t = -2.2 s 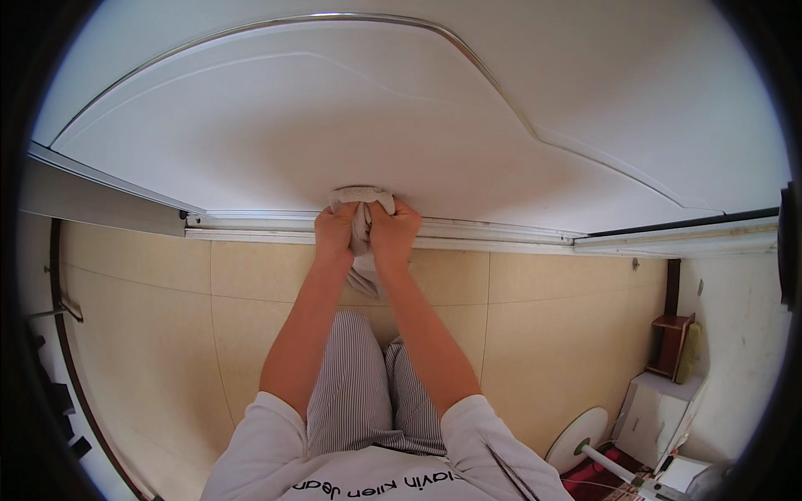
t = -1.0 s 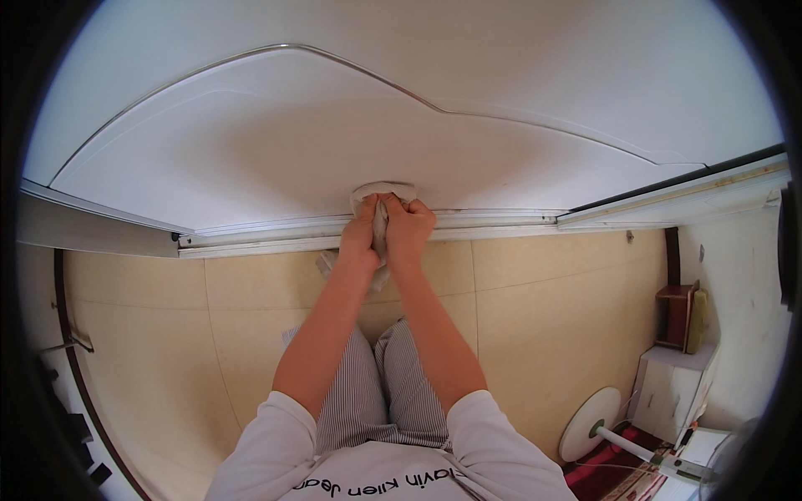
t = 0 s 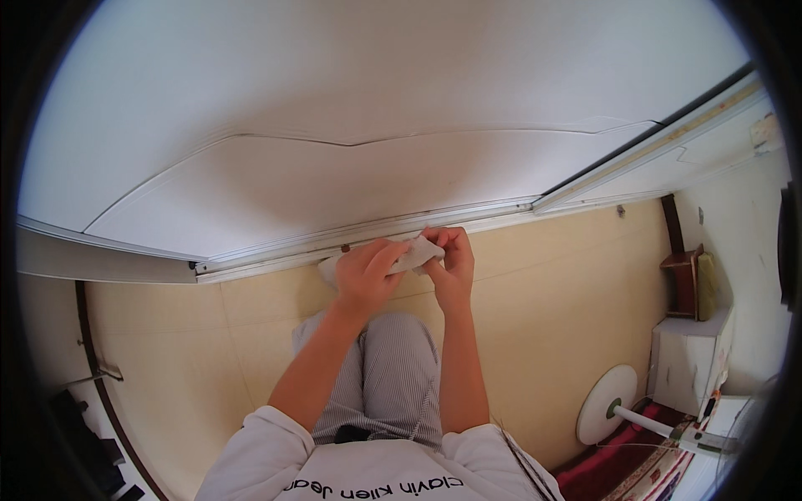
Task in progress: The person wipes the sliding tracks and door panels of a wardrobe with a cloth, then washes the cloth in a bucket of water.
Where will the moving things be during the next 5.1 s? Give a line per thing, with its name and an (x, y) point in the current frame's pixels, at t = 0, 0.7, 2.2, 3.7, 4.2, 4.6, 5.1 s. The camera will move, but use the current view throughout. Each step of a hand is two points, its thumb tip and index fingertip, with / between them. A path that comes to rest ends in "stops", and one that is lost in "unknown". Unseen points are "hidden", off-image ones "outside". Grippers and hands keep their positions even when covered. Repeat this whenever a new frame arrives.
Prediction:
light grey cleaning cloth: (411, 254) (380, 248) (367, 253) (347, 231) stops
left hand: (401, 256)/(405, 243) (359, 253)/(362, 236) (352, 228)/(346, 223) (333, 199)/(341, 210) (334, 201)/(339, 213) (339, 198)/(341, 216) (332, 201)/(340, 214)
right hand: (420, 256)/(437, 244) (404, 246)/(407, 237) (385, 233)/(396, 209) (350, 193)/(363, 221) stops

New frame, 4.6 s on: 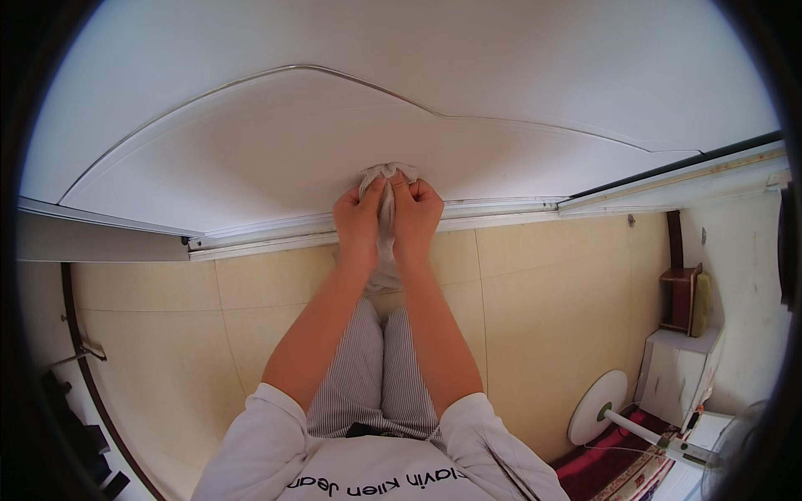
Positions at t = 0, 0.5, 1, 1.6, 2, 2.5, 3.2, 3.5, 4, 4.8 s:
light grey cleaning cloth: (385, 223) (381, 223) (384, 226) (385, 228) (419, 206) (416, 200) (441, 213) (467, 200) (447, 199) (409, 205)
left hand: (378, 178)/(379, 199) (369, 180)/(376, 196) (373, 178)/(376, 200) (373, 181)/(378, 199) (408, 156)/(414, 173) (402, 157)/(414, 170) (441, 176)/(443, 187) (462, 145)/(468, 157) (439, 151)/(447, 161) (398, 175)/(413, 184)
right hand: (396, 175)/(404, 206) (391, 174)/(399, 206) (394, 174)/(406, 205) (393, 176)/(403, 203) (431, 155)/(441, 190) (426, 156)/(440, 189) (463, 172)/(468, 196) (491, 148)/(498, 184) (470, 154)/(477, 187) (430, 176)/(436, 205)

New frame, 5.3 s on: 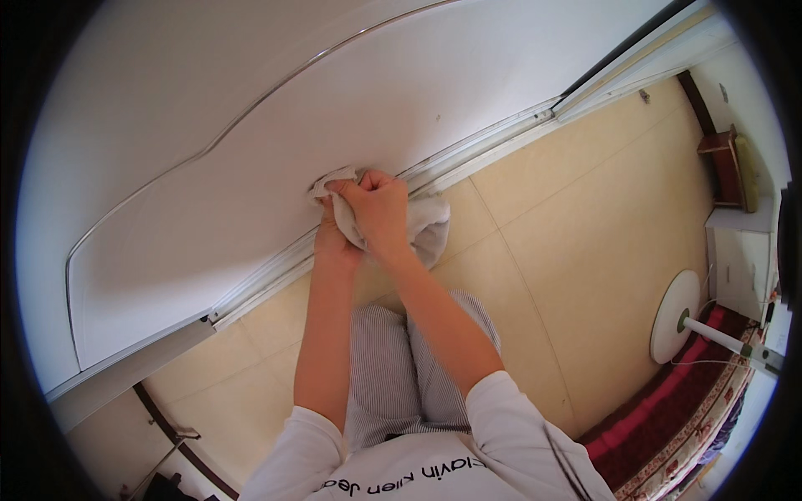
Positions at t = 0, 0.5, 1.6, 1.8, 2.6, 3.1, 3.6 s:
light grey cleaning cloth: (346, 215) (350, 213) (405, 236) (402, 239) (402, 243) (393, 240) (400, 235)
left hand: (330, 193)/(356, 187) (320, 183)/(347, 176) (320, 224)/(340, 220) (309, 222)/(332, 213) (320, 235)/(346, 230) (289, 251)/(301, 256) (299, 242)/(308, 257)
right hand: (340, 183)/(362, 206) (342, 174)/(364, 200) (321, 222)/(342, 236) (319, 217)/(338, 235) (334, 235)/(352, 246) (322, 232)/(340, 225) (333, 221)/(358, 223)

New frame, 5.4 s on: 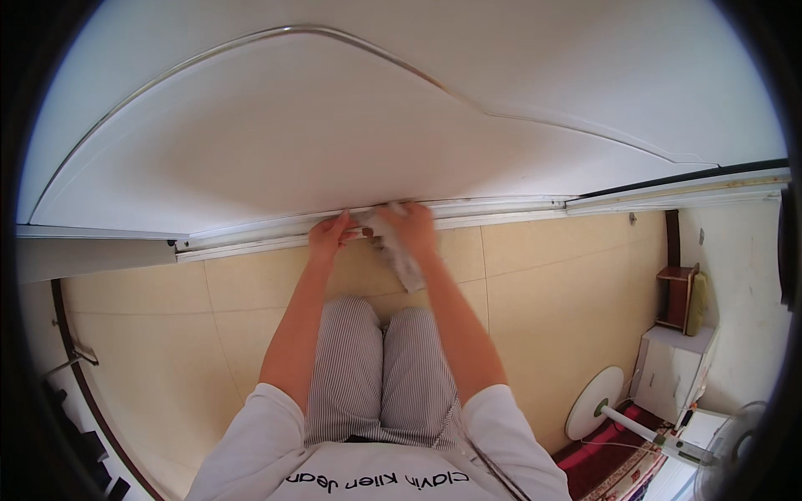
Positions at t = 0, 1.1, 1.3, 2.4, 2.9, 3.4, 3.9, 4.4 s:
light grey cleaning cloth: (395, 247) (421, 250) (411, 256) (404, 253) (385, 237) (381, 240) (391, 238) (421, 244)
left hand: (343, 213)/(346, 223) (331, 223)/(332, 233) (379, 217)/(377, 226) (384, 222)/(393, 216) (373, 220)/(365, 220) (355, 215)/(354, 213) (351, 213)/(348, 215) (345, 212)/(337, 217)
right hand: (384, 213)/(401, 215) (465, 209)/(484, 201) (429, 223)/(448, 207) (401, 236)/(399, 228) (393, 212)/(404, 210) (395, 210)/(404, 217) (408, 209)/(416, 213) (449, 204)/(455, 208)

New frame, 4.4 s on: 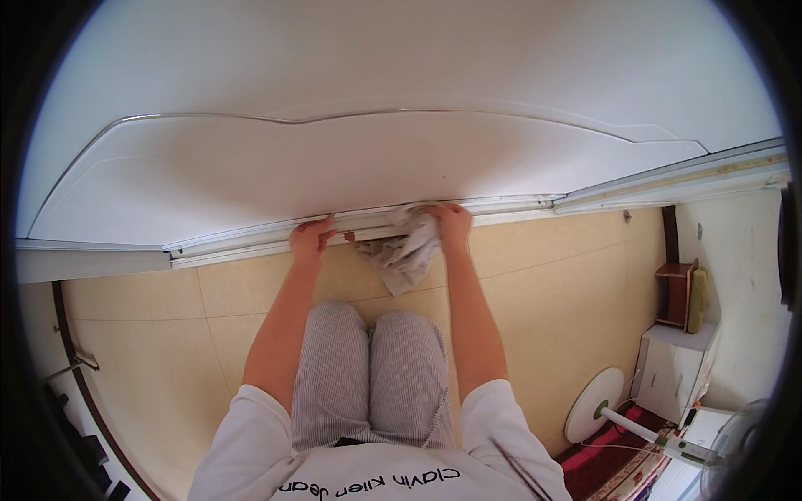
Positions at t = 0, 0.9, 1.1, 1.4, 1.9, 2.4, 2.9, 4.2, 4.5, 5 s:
light grey cleaning cloth: (409, 248) (419, 249) (447, 239) (468, 236) (462, 241) (470, 243) stops
left hand: (332, 217)/(326, 222) (365, 225)/(358, 236) (426, 216)/(417, 222) (456, 238)/(470, 207) (425, 222)/(457, 200) (418, 226)/(448, 201) stops
right hand: (436, 207)/(442, 211) (451, 211)/(457, 216) (494, 204)/(498, 210) (496, 204)/(501, 210) (511, 204)/(514, 211) (542, 202)/(543, 210) (548, 200)/(547, 209) (554, 200)/(550, 206) stops

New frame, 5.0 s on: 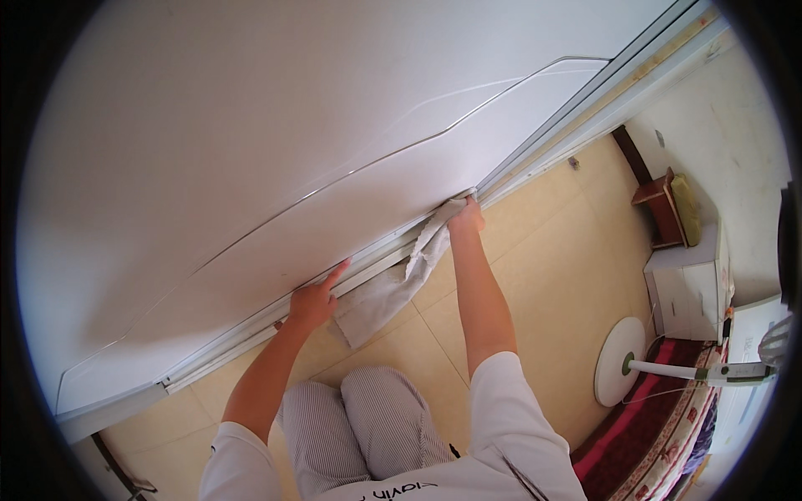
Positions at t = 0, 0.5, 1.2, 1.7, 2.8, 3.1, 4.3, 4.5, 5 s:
light grey cleaning cloth: (402, 276) (382, 292) (373, 293) (381, 305) (404, 283) (393, 285) (384, 290) (396, 285) (410, 285)
left hand: (329, 295)/(345, 260) (332, 297)/(345, 258) (340, 314)/(333, 279) (371, 298)/(368, 286) (392, 262)/(387, 260) (382, 261)/(379, 263) (375, 290)/(369, 291) (378, 282)/(374, 282) (392, 281)/(390, 279)
right hand: (470, 191)/(466, 196) (410, 230)/(414, 239) (385, 244)/(390, 247) (391, 313)/(397, 292) (421, 242)/(424, 248) (400, 238)/(403, 244) (387, 250)/(389, 254) (405, 240)/(406, 233) (419, 228)/(412, 227)

